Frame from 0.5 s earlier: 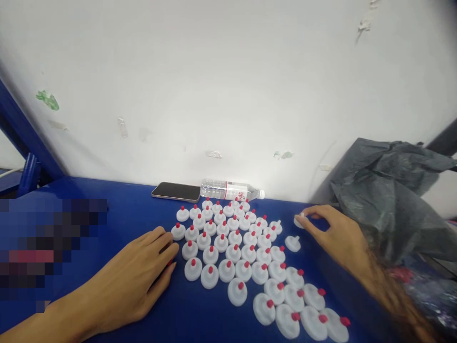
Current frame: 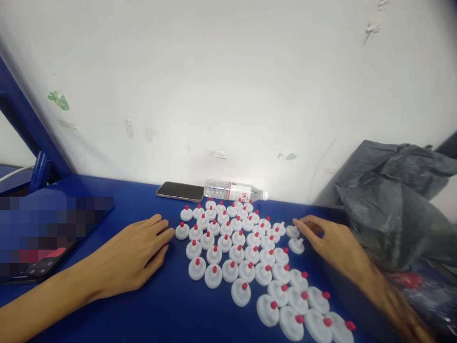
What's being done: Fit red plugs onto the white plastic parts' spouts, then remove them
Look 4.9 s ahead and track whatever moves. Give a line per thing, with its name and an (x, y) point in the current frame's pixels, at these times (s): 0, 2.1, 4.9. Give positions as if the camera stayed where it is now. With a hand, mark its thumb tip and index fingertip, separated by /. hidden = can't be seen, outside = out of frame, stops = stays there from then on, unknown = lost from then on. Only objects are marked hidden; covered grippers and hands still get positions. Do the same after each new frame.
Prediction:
white plastic spout cap: (182, 232) (293, 241) (306, 239)
white plastic spout cap: (186, 214) (186, 214) (312, 221)
left hand: (167, 243)/(167, 249) (170, 240)/(168, 254) (170, 220)/(168, 236)
right hand: (296, 222)/(297, 231) (284, 248)/(276, 234) (305, 222)/(305, 217)

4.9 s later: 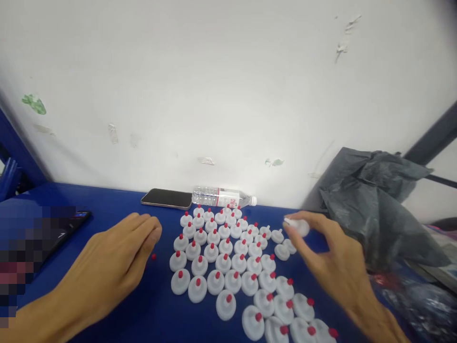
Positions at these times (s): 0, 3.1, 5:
white plastic spout cap: (181, 282) (290, 241) hidden
white plastic spout cap: (178, 261) (178, 261) (277, 256)
left hand: (153, 230)/(150, 248) (149, 233)/(146, 244) (168, 306)/(179, 324)
right hand: (290, 229)/(289, 224) (284, 235)/(286, 234) (270, 263)/(262, 252)

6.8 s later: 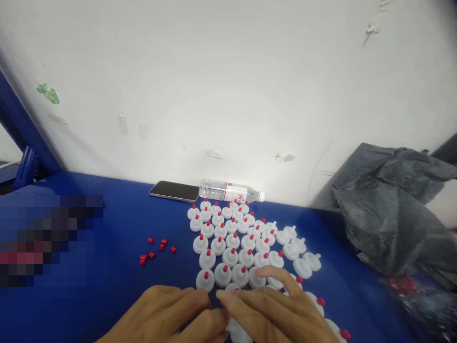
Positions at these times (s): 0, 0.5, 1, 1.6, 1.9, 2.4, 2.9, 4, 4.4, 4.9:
white plastic spout cap: (236, 327) (291, 244) (313, 242) hidden hidden hidden hidden hidden hidden hidden
white plastic spout cap: (196, 224) (196, 224) (196, 224) (194, 225) (190, 224) (199, 254) (280, 197) hidden hidden hidden
white plastic spout cap: (193, 213) (193, 213) (193, 213) (193, 213) (193, 213) (193, 213) (193, 213) (201, 225) (205, 230) (195, 251)
small red plug: (196, 216) (196, 216) (196, 216) (197, 225) (198, 231) (199, 239) hidden hidden hidden hidden
right hand: outside/(216, 305) (290, 245)/(283, 239) (309, 234)/(312, 239) (307, 222)/(306, 233) (295, 229)/(288, 231) (186, 270)/(179, 229) (268, 196)/(269, 196) unknown

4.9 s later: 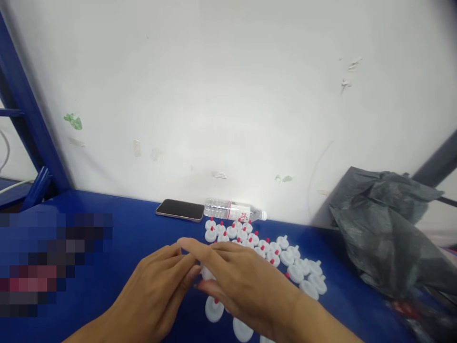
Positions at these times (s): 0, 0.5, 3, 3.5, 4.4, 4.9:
white plastic spout cap: (207, 272) (278, 202) hidden hidden hidden hidden
white plastic spout cap: hidden hidden (244, 212) (266, 223) hidden hidden
right hand: (196, 283)/(175, 246) (271, 203)/(269, 203) (251, 220)/(234, 207) (258, 222)/(262, 219) (227, 244)/(221, 252) (221, 251)/(212, 244)

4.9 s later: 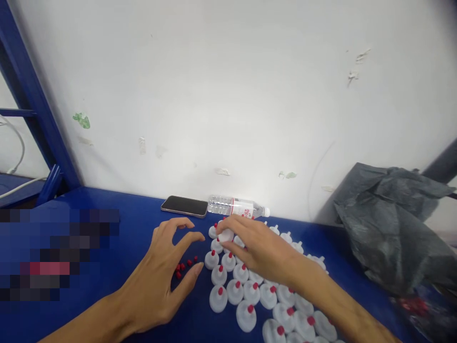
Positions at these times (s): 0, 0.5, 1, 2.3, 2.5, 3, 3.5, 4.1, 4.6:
white plastic spout cap: (226, 235) (210, 263) (273, 196) hidden hidden hidden hidden hidden hidden
white plastic spout cap: (214, 232) (214, 232) (214, 232) (214, 233) (213, 233) (213, 260) (270, 206) (285, 222) hidden
small red plug: (216, 225) (216, 225) (216, 225) (216, 224) (215, 225) (200, 259) hidden hidden hidden
left hand: (195, 260)/(204, 242) (194, 261)/(208, 275) (180, 264)/(191, 277) (195, 260)/(195, 264) (196, 257)/(196, 262) (204, 263)/(206, 264) (187, 254)/(188, 271) (196, 261)/(200, 265) (197, 261)/(200, 265)
right hand: (224, 245)/(215, 238) (211, 269)/(192, 268) (270, 199)/(265, 194) (216, 247)/(208, 243) (215, 247)/(208, 239) (214, 270)/(197, 259) (262, 208)/(258, 206) (278, 222)/(279, 221) (270, 228)/(273, 229)

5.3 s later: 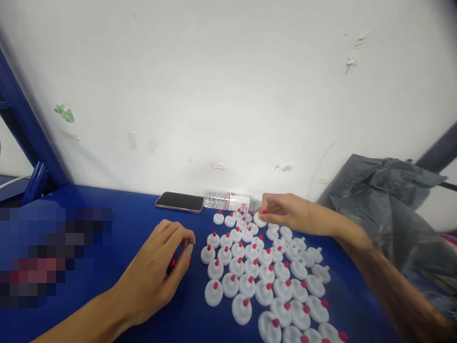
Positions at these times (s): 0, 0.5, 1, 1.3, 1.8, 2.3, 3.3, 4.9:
white plastic spout cap: (260, 219) (216, 274) (248, 219) (270, 230) hidden hidden hidden hidden
white plastic spout cap: hidden hidden hidden hidden hidden (266, 236) (239, 223) (251, 203)
small red plug: (265, 212) (202, 271) hidden hidden hidden hidden hidden hidden
left hand: (187, 246)/(194, 251) (198, 275)/(206, 284) (177, 230)/(169, 254) (195, 252)/(200, 258) (187, 250)/(191, 257) (188, 249)/(193, 257) (188, 247)/(199, 245) unknown
right hand: (259, 217)/(261, 219) (189, 312)/(201, 263) (243, 220)/(241, 219) (262, 224)/(266, 223) (261, 237)/(266, 233) (259, 235)/(265, 235) (239, 220)/(234, 220) (245, 208)/(239, 202)

